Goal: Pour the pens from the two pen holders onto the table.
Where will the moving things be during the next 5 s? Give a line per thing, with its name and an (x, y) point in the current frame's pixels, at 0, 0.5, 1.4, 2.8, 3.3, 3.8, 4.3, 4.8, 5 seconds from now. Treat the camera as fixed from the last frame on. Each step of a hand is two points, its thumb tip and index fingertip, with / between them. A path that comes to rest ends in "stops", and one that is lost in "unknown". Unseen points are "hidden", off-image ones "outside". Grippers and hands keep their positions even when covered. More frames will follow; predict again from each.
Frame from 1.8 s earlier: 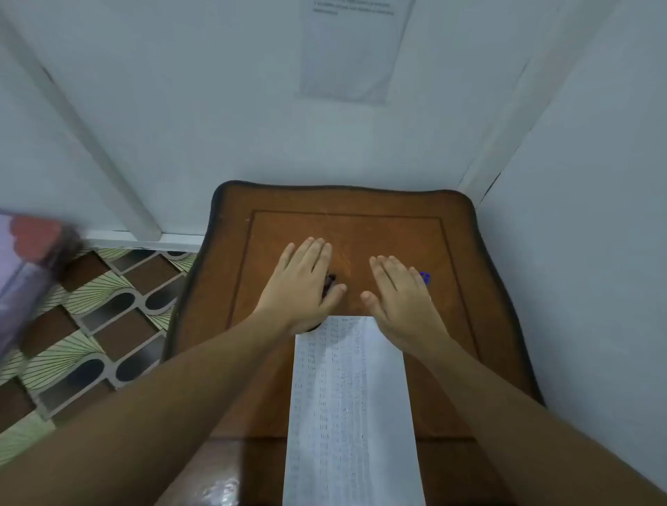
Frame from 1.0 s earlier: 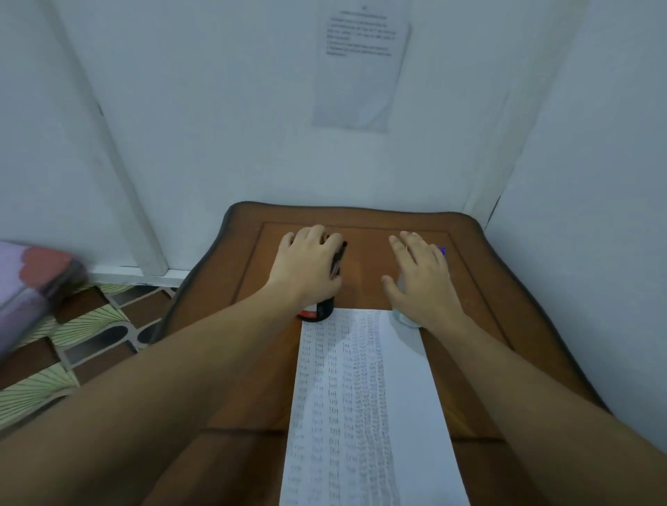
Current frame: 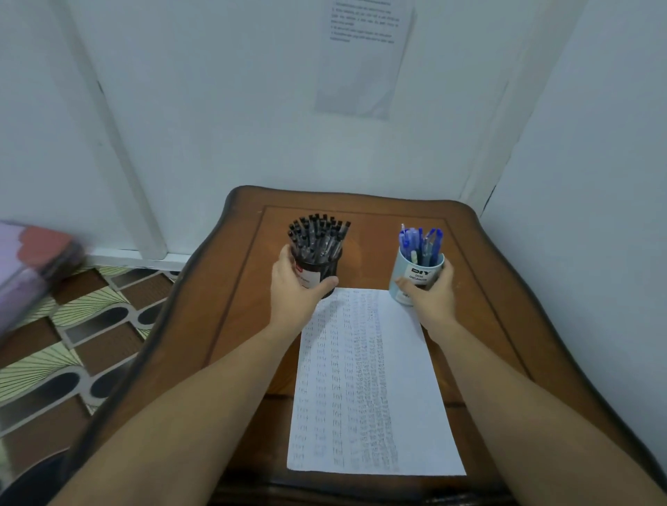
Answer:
light blue pen holder: (414, 278) (413, 276) (454, 286) (442, 242) (455, 248) stops
bunch of blue pens: (420, 246) (419, 244) (425, 282) (412, 283) stops
right hand: (396, 282)/(431, 254) (397, 283)/(430, 252) (453, 307)/(455, 263) (423, 253)/(461, 225) (437, 258)/(474, 236) (438, 261)/(462, 247) (417, 269)/(451, 248) (356, 313)/(373, 285) (359, 318)/(371, 293)

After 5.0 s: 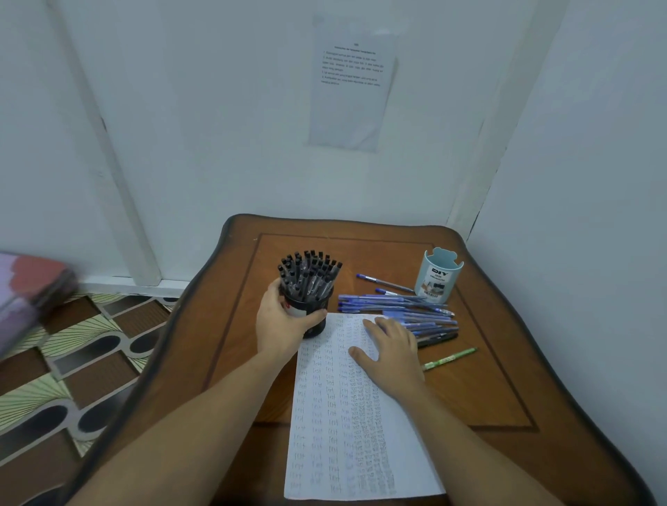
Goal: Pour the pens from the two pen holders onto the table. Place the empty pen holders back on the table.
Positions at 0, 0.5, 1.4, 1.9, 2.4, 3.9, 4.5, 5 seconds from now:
black mesh pen holder: (306, 310) (288, 294) (265, 279) (258, 272) (242, 272) (321, 244) (338, 244) (341, 245)
bunch of black-capped pens: (308, 273) (302, 273) (294, 289) (296, 293) (296, 300) (311, 309) stops
left hand: (326, 312)/(289, 278) (305, 307)/(274, 268) (265, 289)/(282, 255) (260, 287)/(279, 248) (253, 296)/(260, 257) (335, 253)/(309, 224) (350, 254)/(325, 227) (353, 255)/(331, 228)
right hand: (353, 344)/(364, 319) (352, 342)/(363, 318) (352, 343)/(363, 318) (351, 342)/(366, 319) (351, 342)/(367, 319) (351, 341)/(365, 315) (365, 325)/(378, 304) (422, 267)/(477, 249)

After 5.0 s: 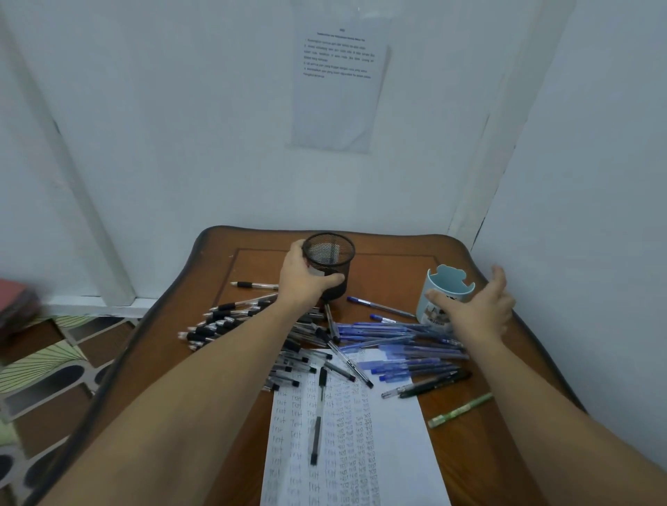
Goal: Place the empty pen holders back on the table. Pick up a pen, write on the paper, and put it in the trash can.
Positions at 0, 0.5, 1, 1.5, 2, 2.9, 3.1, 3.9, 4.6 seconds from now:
light blue pen holder: (444, 298) (404, 260) (383, 267) stops
light green pen: (461, 410) (461, 410) (461, 410) (461, 410) (461, 410) (456, 391) (430, 397) (413, 372) (447, 354)
sheet of paper with handwriting: (350, 443) (350, 443) (350, 443) (350, 443) (350, 443) (366, 444) (371, 449) (377, 476) (372, 478)
left hand: (342, 277)/(315, 244) (345, 265)/(321, 235) (348, 274)/(325, 248) (351, 280)/(318, 250) (330, 356)/(322, 316) (316, 496)/(298, 430) outside/(298, 441) (307, 461)/(301, 418) (307, 448)/(305, 401)
right hand: (425, 291)/(491, 268) (390, 257)/(419, 233) (371, 266)/(398, 240) (375, 277)/(411, 256) (406, 356)/(402, 347) (457, 393)/(441, 386) (414, 398)/(407, 401) (400, 368)/(381, 354) (431, 327)/(406, 329)

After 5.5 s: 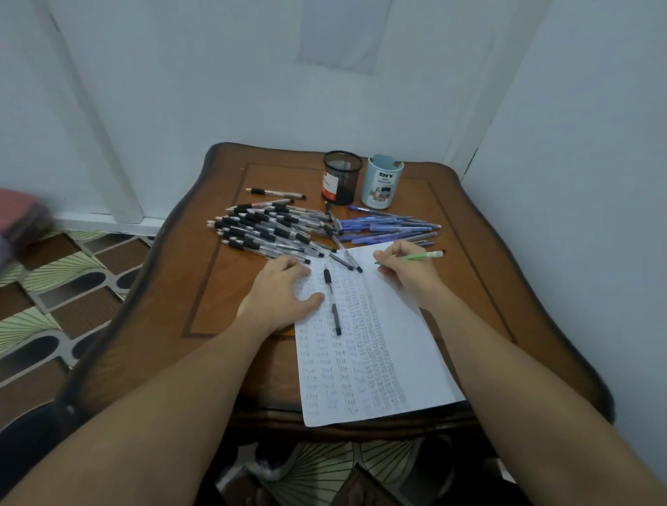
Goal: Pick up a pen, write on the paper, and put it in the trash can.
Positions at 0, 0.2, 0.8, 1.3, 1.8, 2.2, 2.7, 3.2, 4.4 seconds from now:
light green pen: (415, 258) (418, 248) (396, 231) (400, 234) (399, 233) (397, 235) (397, 235) (395, 235) (392, 231)
left hand: (326, 290)/(312, 270) (325, 293)/(313, 275) (323, 292)/(311, 282) (321, 292)/(310, 284) (323, 292)/(310, 285) (323, 292)/(314, 279) (322, 286)/(318, 271) stops
right hand: (377, 253)/(390, 260) (379, 249)/(398, 255) (369, 235)/(374, 243) (370, 228)/(380, 242) (369, 241)/(377, 245) (370, 247)/(380, 248) (369, 246)/(382, 247) (370, 247)/(378, 249) (362, 242)/(383, 236)

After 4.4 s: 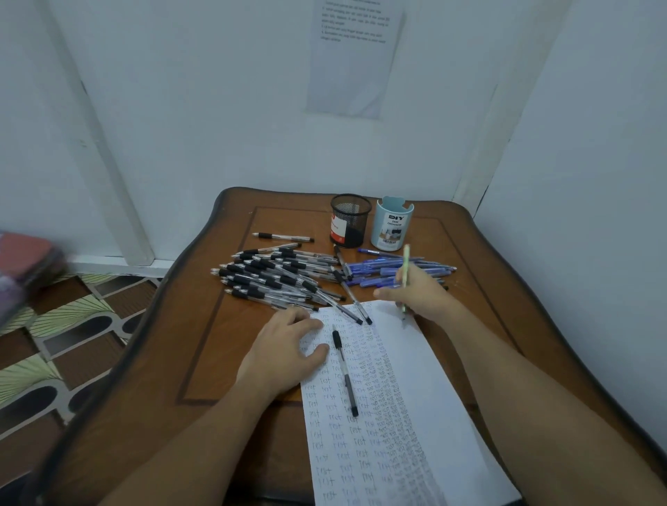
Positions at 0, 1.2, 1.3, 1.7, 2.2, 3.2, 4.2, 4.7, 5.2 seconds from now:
light green pen: (404, 280) outside outside outside hidden hidden hidden hidden hidden
solid black pen: (437, 294) (437, 294) (437, 294) (437, 294) (437, 294) (437, 294) (418, 288) (418, 299) (414, 293)
left hand: (326, 341)/(322, 321) outside outside outside outside (332, 356)/(323, 332) (334, 369)/(326, 343) (333, 362)/(325, 329) (334, 362)/(326, 330)
right hand: (372, 292)/(394, 285) outside outside outside outside (436, 317)/(415, 299) (401, 276)/(404, 285) (378, 281)/(385, 297) (383, 302)/(400, 305)

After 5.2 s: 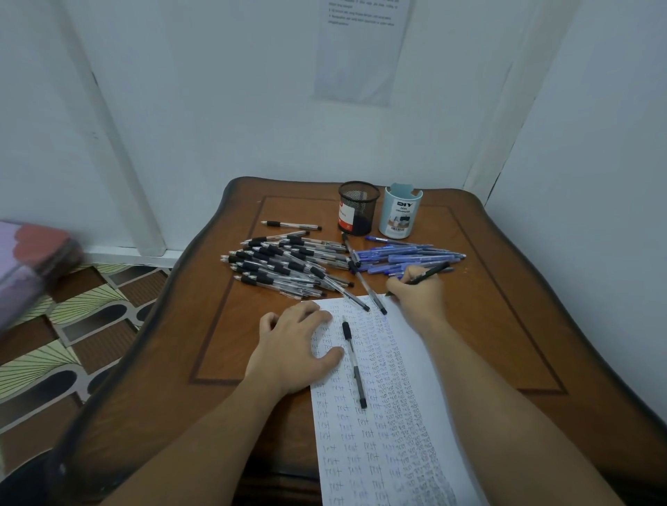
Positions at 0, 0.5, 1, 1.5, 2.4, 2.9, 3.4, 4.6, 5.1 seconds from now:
solid black pen: (422, 276) (422, 276) (422, 275) (422, 275) (400, 303) (363, 319) (4, 404) hidden hidden
left hand: (342, 344)/(334, 314) (341, 341)/(333, 312) (341, 344)/(334, 313) (342, 343)/(334, 314) (344, 345)/(334, 318) (295, 328)/(286, 293) outside (59, 395)/(54, 354) (350, 347)/(351, 304)
right hand: (391, 287)/(408, 290) (391, 286)/(405, 289) (393, 285)/(405, 288) (395, 285)/(409, 288) (376, 292)/(389, 302) (334, 316)/(348, 315) (2, 419)/(24, 416) (96, 378)/(106, 376) (389, 309)/(379, 307)

